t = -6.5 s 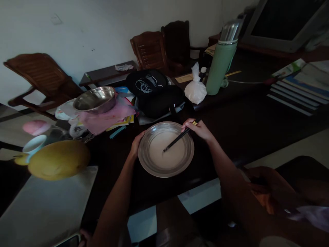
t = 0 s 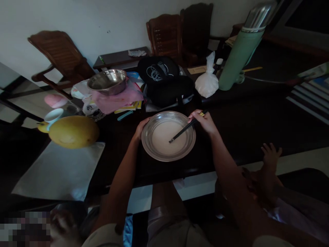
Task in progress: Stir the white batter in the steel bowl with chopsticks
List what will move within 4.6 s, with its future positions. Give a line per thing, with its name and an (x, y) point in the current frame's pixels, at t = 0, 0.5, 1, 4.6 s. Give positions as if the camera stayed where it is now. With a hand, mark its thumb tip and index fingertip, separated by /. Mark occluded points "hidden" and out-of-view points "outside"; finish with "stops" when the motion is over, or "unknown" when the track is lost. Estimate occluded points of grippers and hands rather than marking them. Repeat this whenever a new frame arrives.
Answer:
pair of black chopsticks: (187, 127) (187, 120) (192, 124) (182, 125)

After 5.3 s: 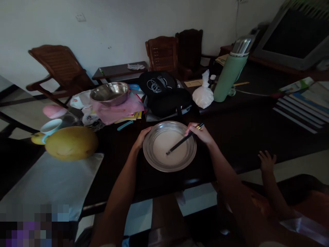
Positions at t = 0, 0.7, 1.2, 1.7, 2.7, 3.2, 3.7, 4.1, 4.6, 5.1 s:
pair of black chopsticks: (185, 139) (190, 136) (185, 136) (187, 134) (186, 140) (184, 135) (188, 132) (188, 131) (188, 138) (188, 138)

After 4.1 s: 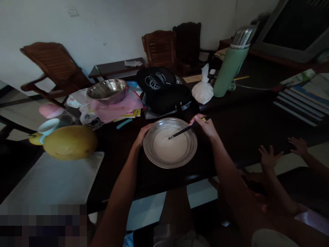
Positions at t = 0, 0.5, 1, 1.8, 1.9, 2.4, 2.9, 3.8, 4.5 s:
pair of black chopsticks: (189, 128) (188, 134) (188, 134) (188, 126) (195, 130) (192, 133) (185, 132) (188, 126) (182, 132)
right hand: (194, 117)/(191, 124) (191, 120)/(189, 128) (192, 121)/(190, 127) (195, 117)/(192, 124) (198, 114)/(195, 123) (196, 117)/(193, 125) (192, 119)/(190, 126) (194, 114)/(192, 121) (186, 117)/(184, 124)

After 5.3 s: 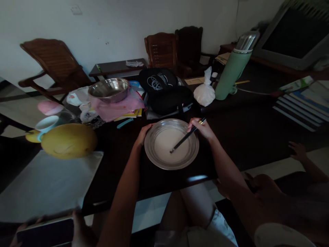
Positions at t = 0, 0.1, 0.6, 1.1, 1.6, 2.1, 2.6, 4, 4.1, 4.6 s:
pair of black chopsticks: (188, 135) (186, 130) (190, 126) (194, 131) (192, 133) (187, 130) (192, 128) (186, 133) (188, 127) (194, 130)
right hand: (193, 119)/(190, 126) (192, 119)/(189, 126) (196, 115)/(192, 122) (197, 115)/(193, 123) (195, 117)/(192, 125) (193, 119)/(191, 126) (197, 115)/(194, 123) (191, 120)/(189, 127) (194, 117)/(192, 123) (198, 113)/(195, 122)

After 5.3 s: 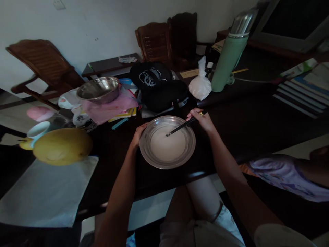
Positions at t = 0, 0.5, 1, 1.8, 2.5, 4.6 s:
pair of black chopsticks: (186, 124) (189, 129) (182, 129) (184, 124) (183, 126) (185, 132)

